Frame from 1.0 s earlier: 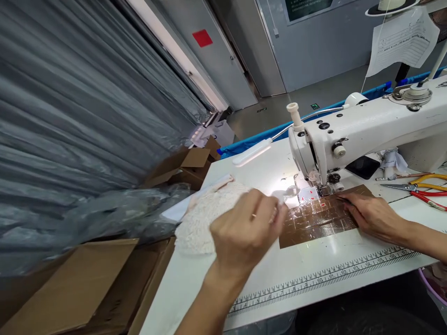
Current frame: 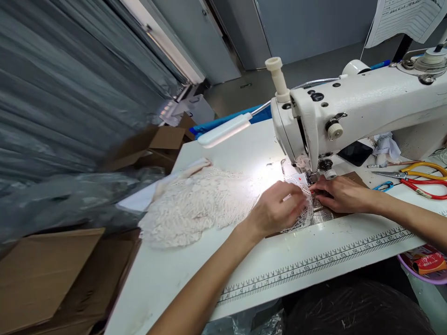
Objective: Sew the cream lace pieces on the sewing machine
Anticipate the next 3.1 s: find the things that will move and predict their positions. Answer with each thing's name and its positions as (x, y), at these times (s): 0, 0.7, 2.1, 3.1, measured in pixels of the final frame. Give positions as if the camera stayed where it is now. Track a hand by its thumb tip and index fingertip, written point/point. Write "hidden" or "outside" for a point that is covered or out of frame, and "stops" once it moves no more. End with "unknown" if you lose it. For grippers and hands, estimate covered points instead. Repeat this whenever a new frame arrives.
cream lace piece: (299, 207) (295, 202) stops
left hand: (307, 202)/(304, 197) (302, 199)/(306, 199) (305, 199)/(302, 193) (306, 207)/(310, 211)
right hand: (316, 197)/(310, 196) (314, 200)/(308, 195) (312, 196)/(312, 196) (324, 204)/(321, 205)

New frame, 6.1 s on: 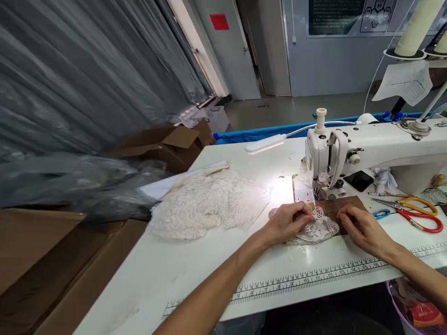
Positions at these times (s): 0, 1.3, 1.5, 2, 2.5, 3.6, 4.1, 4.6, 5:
cream lace piece: (314, 228) (309, 215) (311, 219) (314, 222) (312, 216) (316, 222) (320, 222) (316, 224) (315, 226)
left hand: (315, 220)/(310, 222) (313, 206)/(303, 207) (319, 213)/(310, 207) (321, 213)/(312, 214) (315, 209)/(306, 211) (321, 215)/(311, 202) (313, 217)/(316, 223) (320, 211)/(309, 205) (324, 219)/(311, 204)
right hand: (341, 212)/(339, 220) (318, 212)/(319, 217) (317, 217)/(319, 218) (320, 213)/(315, 214) (318, 224)/(320, 230) (320, 214)/(320, 222) (323, 209)/(319, 214) (324, 213)/(317, 205) (320, 217)/(315, 215)

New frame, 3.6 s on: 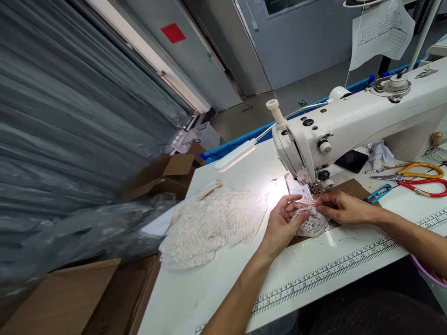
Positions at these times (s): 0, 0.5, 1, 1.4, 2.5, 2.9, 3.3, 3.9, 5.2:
cream lace piece: (312, 219) (315, 219) (312, 221) (312, 223) (314, 221) (316, 223) (315, 220) (314, 221) (307, 237)
left hand: (314, 212)/(303, 198) (307, 215)/(311, 221) (311, 209)/(303, 202) (317, 215)/(305, 200) (307, 216)/(310, 203) (318, 213)/(311, 204) (308, 210)/(309, 203) (309, 208)/(308, 212) (314, 215)/(312, 225)
right hand: (315, 209)/(317, 217) (315, 205)/(313, 209) (317, 208)/(309, 201) (314, 212)/(310, 211) (310, 215)/(311, 218) (310, 205)/(316, 212) (311, 208)/(314, 217) (307, 211)/(314, 212) (301, 216)/(311, 221)

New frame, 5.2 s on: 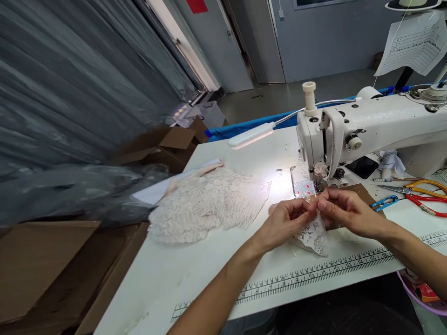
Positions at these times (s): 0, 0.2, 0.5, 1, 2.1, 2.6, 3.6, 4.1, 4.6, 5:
cream lace piece: (312, 233) (310, 241) (307, 234) (308, 231) (311, 237) (309, 236) (309, 236) (312, 238) (313, 243) (311, 236)
left hand: (321, 212)/(316, 222) (317, 222)/(313, 230) (316, 215)/(313, 209) (314, 215)/(310, 198) (319, 217)/(318, 222) (320, 215)/(318, 218) (321, 217)/(319, 221) (322, 219)/(321, 221) (323, 226)/(322, 222) (322, 219)/(322, 214)
right hand: (313, 209)/(318, 217) (336, 210)/(335, 216) (353, 205)/(354, 200) (311, 219)/(315, 224) (320, 213)/(320, 216) (319, 212)/(320, 213) (328, 191)/(330, 199) (318, 212)/(324, 217) (339, 194)/(340, 199) (314, 239)/(316, 224)

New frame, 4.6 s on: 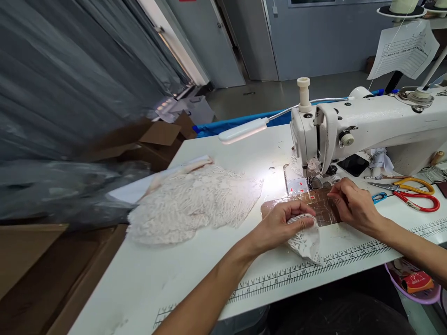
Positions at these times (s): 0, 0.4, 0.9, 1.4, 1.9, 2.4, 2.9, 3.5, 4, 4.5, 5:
cream lace piece: hidden hidden hidden (292, 206) (295, 207) (296, 203) (297, 208) (300, 209) stops
left hand: (316, 222)/(315, 219) (315, 215)/(315, 211) (277, 184)/(285, 179) (289, 192)/(291, 188) (296, 196)/(299, 186) (303, 209)/(301, 194) (307, 202)/(308, 200) (308, 204)/(309, 207) (308, 203)/(309, 201) (310, 209)/(313, 202) (308, 206)/(314, 200)
right hand: (332, 191)/(333, 197) (307, 236)/(309, 221) (323, 194)/(321, 188) (357, 277)/(353, 281) (332, 273)/(339, 283) (310, 195)/(310, 201) (311, 197)/(307, 200) (349, 289)/(363, 298) (309, 210)/(311, 205) (319, 200)/(323, 204) (317, 208)/(316, 208)

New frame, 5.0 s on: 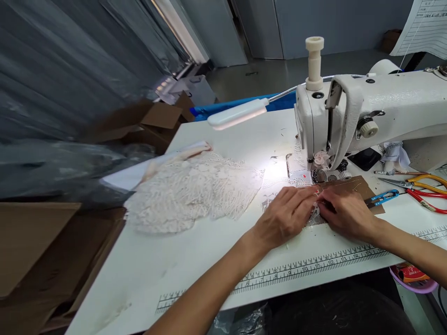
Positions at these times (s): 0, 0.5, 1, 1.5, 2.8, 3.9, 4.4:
left hand: (312, 203)/(319, 196) (311, 204)/(314, 206) (311, 203)/(317, 206) (310, 208)/(314, 212) (311, 206)/(315, 207) (308, 204)/(315, 196) (309, 206)/(314, 194)
right hand: (321, 203)/(320, 203) (370, 318)/(378, 333) (321, 199)/(307, 195) (324, 206)/(310, 204) (328, 196)/(314, 187) (326, 210)/(311, 209) (323, 211)/(311, 208)

